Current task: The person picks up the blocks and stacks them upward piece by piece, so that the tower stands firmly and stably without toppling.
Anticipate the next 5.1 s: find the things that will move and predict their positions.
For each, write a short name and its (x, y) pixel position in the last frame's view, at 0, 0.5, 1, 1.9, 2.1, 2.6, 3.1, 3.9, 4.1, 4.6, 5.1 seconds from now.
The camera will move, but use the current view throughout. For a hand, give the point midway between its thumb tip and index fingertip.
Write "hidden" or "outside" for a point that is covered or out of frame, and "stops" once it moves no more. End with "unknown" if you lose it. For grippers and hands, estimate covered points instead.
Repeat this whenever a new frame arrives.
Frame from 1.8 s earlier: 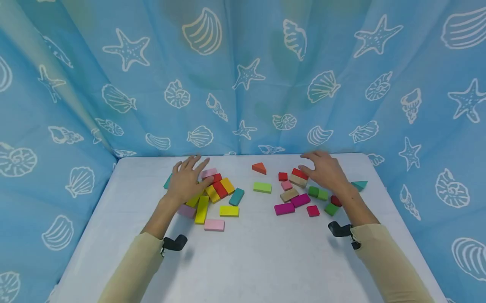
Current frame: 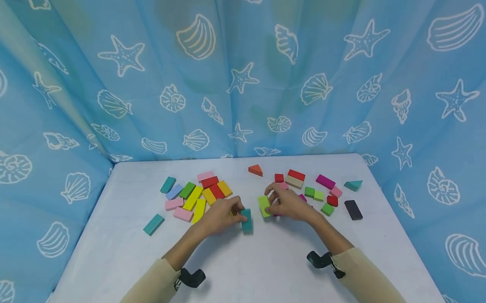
teal rectangular block: (247, 221) (251, 229) stops
light green rectangular block: (264, 206) (262, 228) stops
yellow rectangular block: (223, 211) (223, 211) (223, 211) (223, 211) (223, 211) (223, 211) (231, 213) (240, 224) (241, 226) stops
magenta rectangular block: (281, 207) (281, 207) (281, 207) (281, 207) (281, 207) (281, 207) (280, 213) (274, 226) stops
left hand: (249, 213) (254, 221) (257, 219) (256, 220) (256, 219) (238, 207) (238, 212) (244, 214) (246, 217) stops
right hand: (268, 201) (265, 221) (266, 221) (265, 221) (264, 221) (276, 206) (280, 213) (275, 217) (273, 218) stops

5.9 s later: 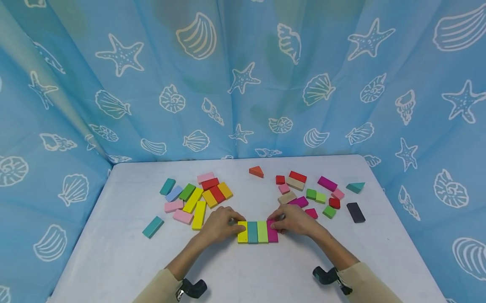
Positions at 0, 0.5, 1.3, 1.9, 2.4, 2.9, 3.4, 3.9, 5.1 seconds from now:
natural wood rectangular block: (287, 198) (287, 198) (287, 201) (263, 207) (249, 216) stops
right hand: (272, 220) (275, 211) (289, 198) (268, 204) (255, 210) (253, 212) (253, 212) (266, 199) (301, 188)

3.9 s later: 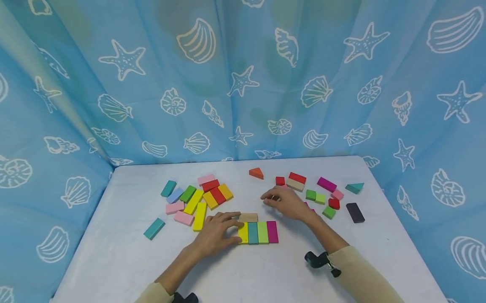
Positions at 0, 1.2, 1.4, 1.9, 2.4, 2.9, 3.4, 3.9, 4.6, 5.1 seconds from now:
natural wood rectangular block: (295, 184) (296, 187) (296, 188) (282, 187) (267, 215) stops
magenta rectangular block: (300, 206) (300, 206) (300, 206) (300, 206) (300, 206) (300, 206) (300, 208) (300, 209) (295, 207) (261, 239)
right hand: (266, 200) (300, 189) (300, 188) (288, 186) (271, 210) (271, 213) (275, 208) (302, 204) (298, 204) (266, 233)

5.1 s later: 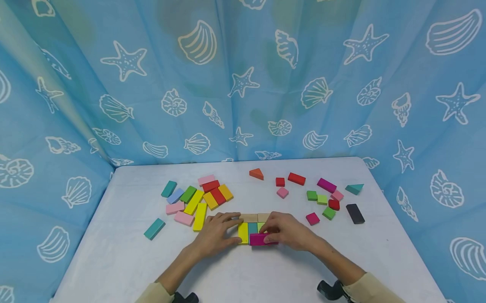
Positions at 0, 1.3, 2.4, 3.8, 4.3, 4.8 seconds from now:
magenta rectangular block: (261, 239) (250, 250) stops
red rectangular block: (297, 178) (297, 178) (297, 178) (294, 181) (274, 223) (274, 251)
right hand: (266, 233) (257, 241) (258, 239) (299, 182) (281, 219) (281, 243)

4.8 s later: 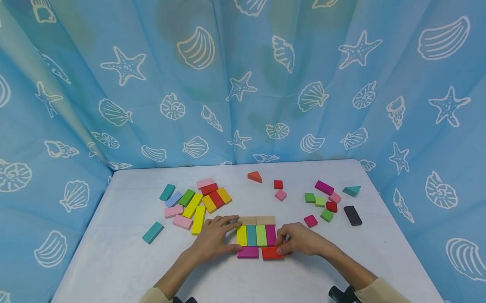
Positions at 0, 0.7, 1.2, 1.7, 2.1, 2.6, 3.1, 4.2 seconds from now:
magenta rectangular block: (324, 188) (324, 188) (324, 188) (324, 188) (324, 188) (324, 188) (322, 186) (252, 232)

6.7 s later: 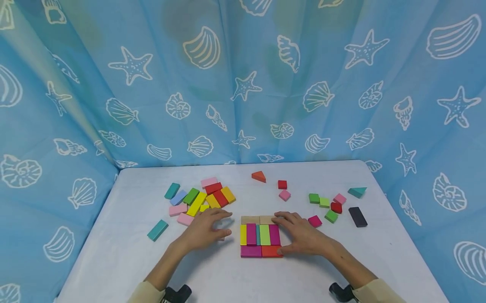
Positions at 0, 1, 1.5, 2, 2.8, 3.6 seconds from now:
pink rectangular block: hidden (222, 225) (265, 232) (273, 233) stops
left hand: (237, 222) (234, 220) (269, 222) (276, 222) (275, 222) (271, 219)

